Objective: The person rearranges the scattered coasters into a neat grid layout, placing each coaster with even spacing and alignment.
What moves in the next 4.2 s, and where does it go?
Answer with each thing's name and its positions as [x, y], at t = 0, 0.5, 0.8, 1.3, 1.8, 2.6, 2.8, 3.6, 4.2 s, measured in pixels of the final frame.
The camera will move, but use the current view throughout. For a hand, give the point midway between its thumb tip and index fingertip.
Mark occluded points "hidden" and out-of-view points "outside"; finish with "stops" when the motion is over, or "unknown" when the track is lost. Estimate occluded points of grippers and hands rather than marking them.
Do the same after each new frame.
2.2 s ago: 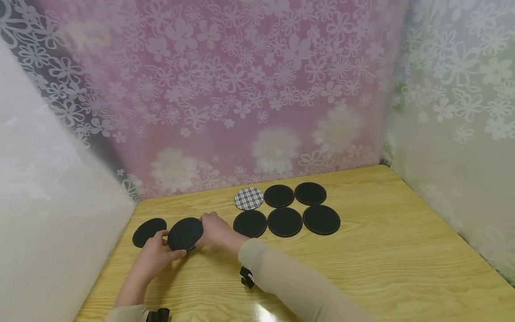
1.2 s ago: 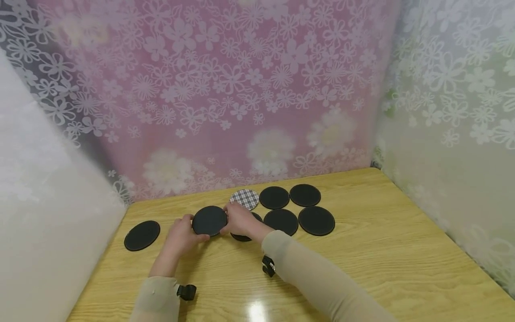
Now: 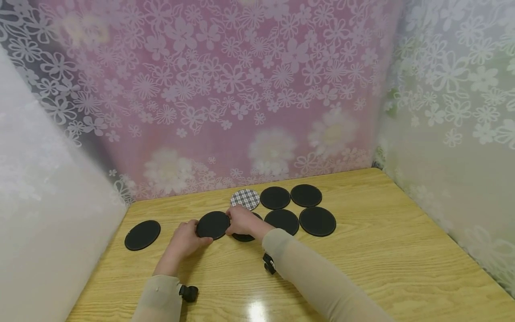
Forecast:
left hand: [211, 230] [211, 230] [211, 230] [211, 229] [212, 229] [192, 223] [182, 223] [147, 225] [148, 229]
right hand: [231, 223] [231, 223] [231, 223] [231, 223] [231, 224] [228, 220] [225, 218] [205, 222] [198, 227]

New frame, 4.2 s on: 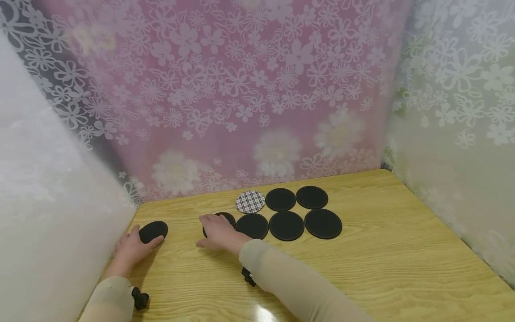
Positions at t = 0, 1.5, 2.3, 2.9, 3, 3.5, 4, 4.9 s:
black round coaster: [152, 234] [169, 244] [177, 247] [178, 250] [178, 250] [178, 248] [186, 234] [211, 205]
left hand: [156, 230] [168, 246] [172, 256] [174, 256] [174, 256] [176, 254] [183, 240] [208, 210]
right hand: [203, 229] [200, 240] [201, 253] [200, 251] [200, 250] [200, 244] [206, 231] [228, 205]

